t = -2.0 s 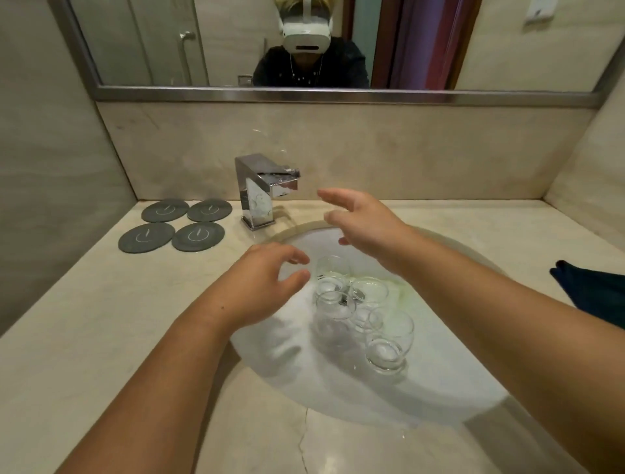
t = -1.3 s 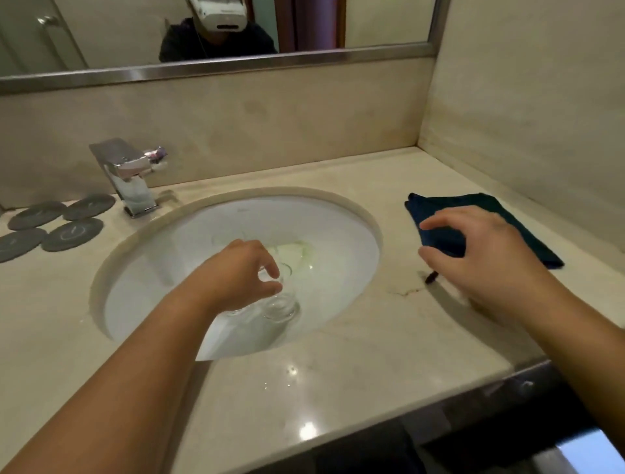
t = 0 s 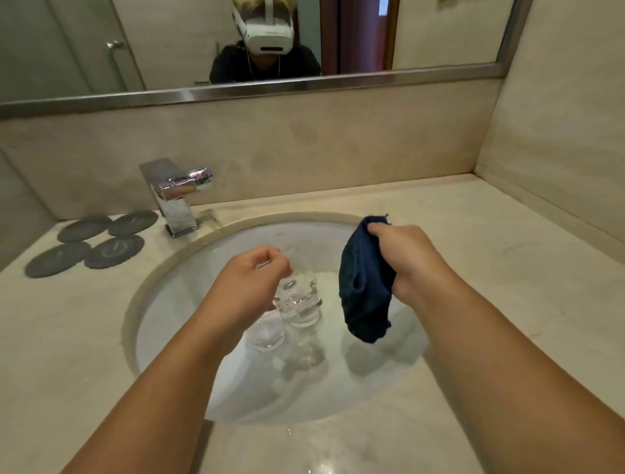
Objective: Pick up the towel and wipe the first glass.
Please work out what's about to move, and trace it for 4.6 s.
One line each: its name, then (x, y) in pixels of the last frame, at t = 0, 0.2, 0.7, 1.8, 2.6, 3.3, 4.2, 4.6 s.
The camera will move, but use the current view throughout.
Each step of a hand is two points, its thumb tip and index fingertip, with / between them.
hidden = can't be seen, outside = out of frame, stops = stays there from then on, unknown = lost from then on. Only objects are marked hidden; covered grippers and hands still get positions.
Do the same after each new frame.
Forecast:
dark blue towel: (365, 281) (376, 305) (364, 313) (322, 271) (334, 265) (333, 252) (351, 257) (373, 256)
clear drinking glass: (297, 293) (289, 284) (270, 272) (286, 262) (296, 247) hidden (317, 234) (331, 238)
left hand: (287, 261)/(292, 274) (279, 257)/(282, 267) (262, 247)/(267, 257) (287, 239)/(297, 235) (295, 222)/(296, 205) (334, 261)/(317, 203) (345, 272)/(325, 186) (341, 266)/(329, 212)
right hand: (371, 228)/(364, 239) (365, 242)/(373, 257) (366, 250)/(377, 264) (301, 237)/(304, 229) (325, 209)/(328, 207) (326, 212)/(313, 192) (339, 208)/(331, 189) (367, 197)/(335, 211)

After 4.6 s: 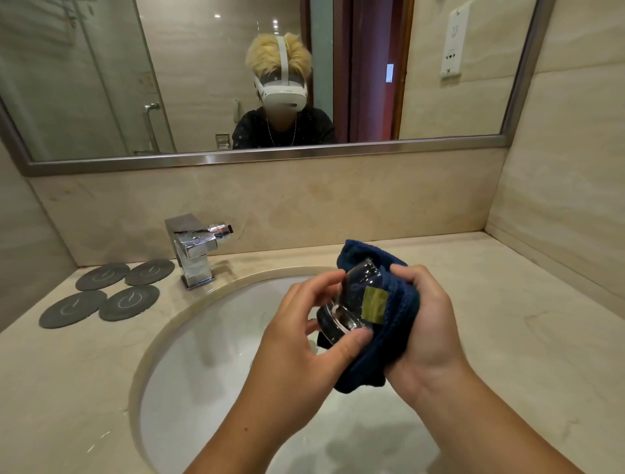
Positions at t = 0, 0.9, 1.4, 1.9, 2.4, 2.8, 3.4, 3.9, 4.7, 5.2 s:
dark blue towel: (389, 318) (368, 312) (359, 312) (373, 321) (373, 319) (378, 318) (383, 315) (407, 310) (401, 310) (394, 313)
clear drinking glass: (350, 303) (338, 310) (330, 307) (340, 309) (345, 306) (350, 304) (355, 305) (377, 299) (369, 292) (364, 295)
left hand: (361, 336)/(349, 280) (375, 340)/(346, 279) (364, 327)/(340, 268) (368, 326)/(354, 271) (376, 328)/(350, 288) (360, 318)/(352, 279) (380, 327)/(355, 286) (402, 341)/(364, 302) (384, 316)/(364, 297) (390, 322)/(356, 290)
right hand: (388, 267)/(356, 281) (382, 243)/(364, 222) (374, 249)/(354, 228) (379, 265)/(363, 250) (378, 259)/(368, 246) (385, 256)/(377, 249) (388, 250)/(377, 236) (429, 238)/(404, 240) (416, 231)/(400, 239) (406, 239)/(393, 242)

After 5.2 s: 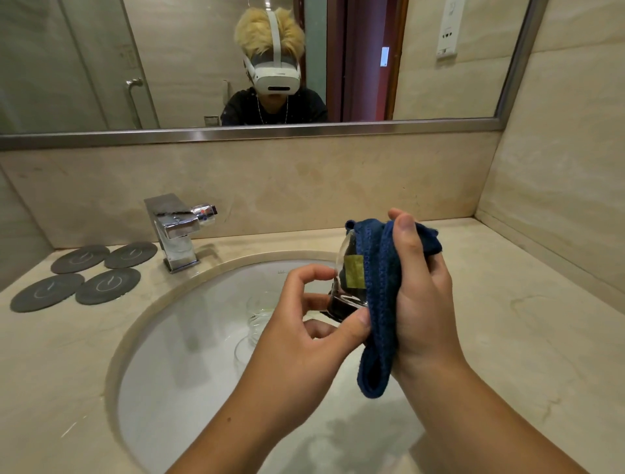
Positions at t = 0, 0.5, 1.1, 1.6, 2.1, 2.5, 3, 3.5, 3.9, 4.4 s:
dark blue towel: (381, 295) (391, 291) (383, 288) (361, 297) (366, 301) (364, 301) (370, 301) (365, 305) (359, 301) (368, 300)
clear drinking glass: (351, 277) (359, 277) (352, 271) (334, 274) (336, 279) (330, 278) (333, 274) (331, 282) (331, 280) (338, 277)
left hand: (376, 304)/(343, 271) (382, 317)/(350, 276) (364, 299)/(346, 260) (334, 280)/(338, 268) (318, 276)/(327, 272) (350, 284)/(331, 258) (358, 287)/(335, 254) (329, 273)/(322, 254) (349, 304)/(332, 267) (333, 280)/(325, 264)
right hand: (395, 217)/(381, 221) (412, 219)/(386, 233) (403, 216)/(384, 226) (372, 231)/(375, 211) (371, 235)/(355, 232) (360, 242)/(368, 205) (369, 233)/(371, 210) (367, 241)/(360, 221) (361, 244)/(372, 212) (369, 236)/(375, 220)

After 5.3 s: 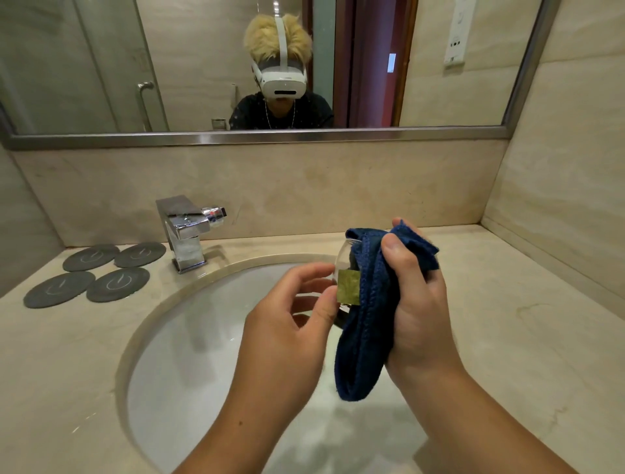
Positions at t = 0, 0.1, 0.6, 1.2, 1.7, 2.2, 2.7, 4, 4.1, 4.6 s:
left hand: (338, 289)/(340, 272) (354, 301)/(347, 272) (351, 296)/(344, 272) (359, 300)/(349, 275) (347, 282)/(338, 275) (329, 281)/(326, 268) (366, 304)/(335, 265) (361, 306)/(341, 266) (364, 313)/(338, 269) (332, 269)/(322, 266)
right hand: (384, 242)/(386, 224) (384, 245)/(387, 221) (388, 240)/(380, 220) (387, 238)/(386, 218) (385, 247)/(376, 217) (380, 246)/(366, 232) (374, 253)/(375, 211) (371, 254)/(383, 213) (366, 257)/(377, 213) (378, 248)/(372, 226)

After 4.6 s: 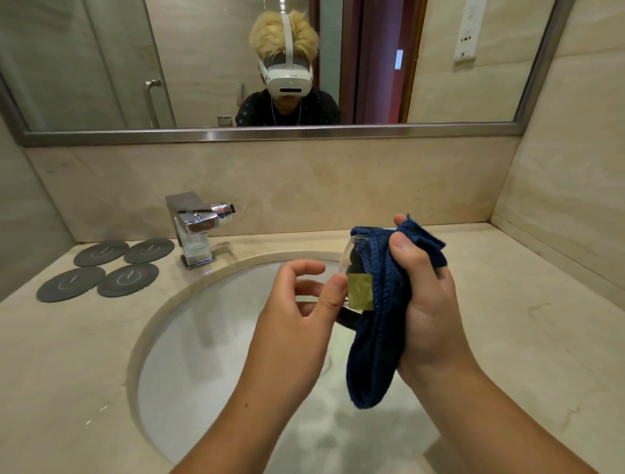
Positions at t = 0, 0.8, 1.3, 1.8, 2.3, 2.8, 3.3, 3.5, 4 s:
dark blue towel: (387, 305) (394, 304) (388, 306) (400, 306) (388, 307) (384, 297) (356, 325) (351, 314) (336, 314)
clear drinking glass: (355, 280) (360, 276) (353, 276) (363, 267) (335, 249) (304, 270) (298, 284) (296, 275) (295, 282)
left hand: (344, 265)/(333, 263) (358, 277)/(332, 283) (384, 310)/(330, 287) (375, 292)/(355, 284) (343, 289)/(308, 253) (290, 269)/(274, 265) (270, 274)/(274, 273) (272, 263)/(278, 274) (265, 267)/(281, 275)
right hand: (390, 244)/(383, 223) (399, 234)/(364, 249) (379, 233)/(354, 245) (405, 233)/(361, 244) (390, 232)/(358, 240) (395, 244)/(355, 246) (345, 307)/(318, 288) (345, 293)/(346, 266) (314, 288)/(319, 215)

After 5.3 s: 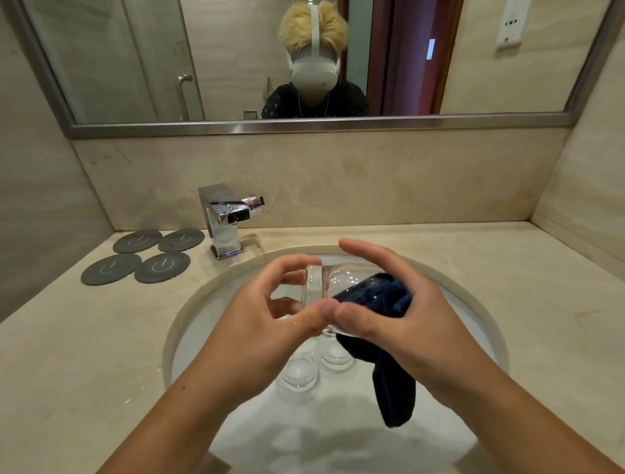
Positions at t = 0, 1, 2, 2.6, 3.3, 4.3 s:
dark blue towel: (383, 342) (398, 334) (407, 329) (402, 321) (401, 322) (406, 328)
clear drinking glass: (347, 295) (359, 300) (369, 300) (370, 297) (374, 302) (374, 302)
left hand: (343, 298)/(323, 261) (349, 310)/(345, 273) (367, 329)/(354, 290) (348, 299)/(362, 299) (352, 295)/(365, 308) (383, 347)/(363, 274)
right hand: (330, 319)/(338, 239) (361, 282)/(359, 254) (381, 257)/(374, 215) (374, 267)/(381, 213) (366, 252)/(380, 215) (382, 257)/(382, 219)

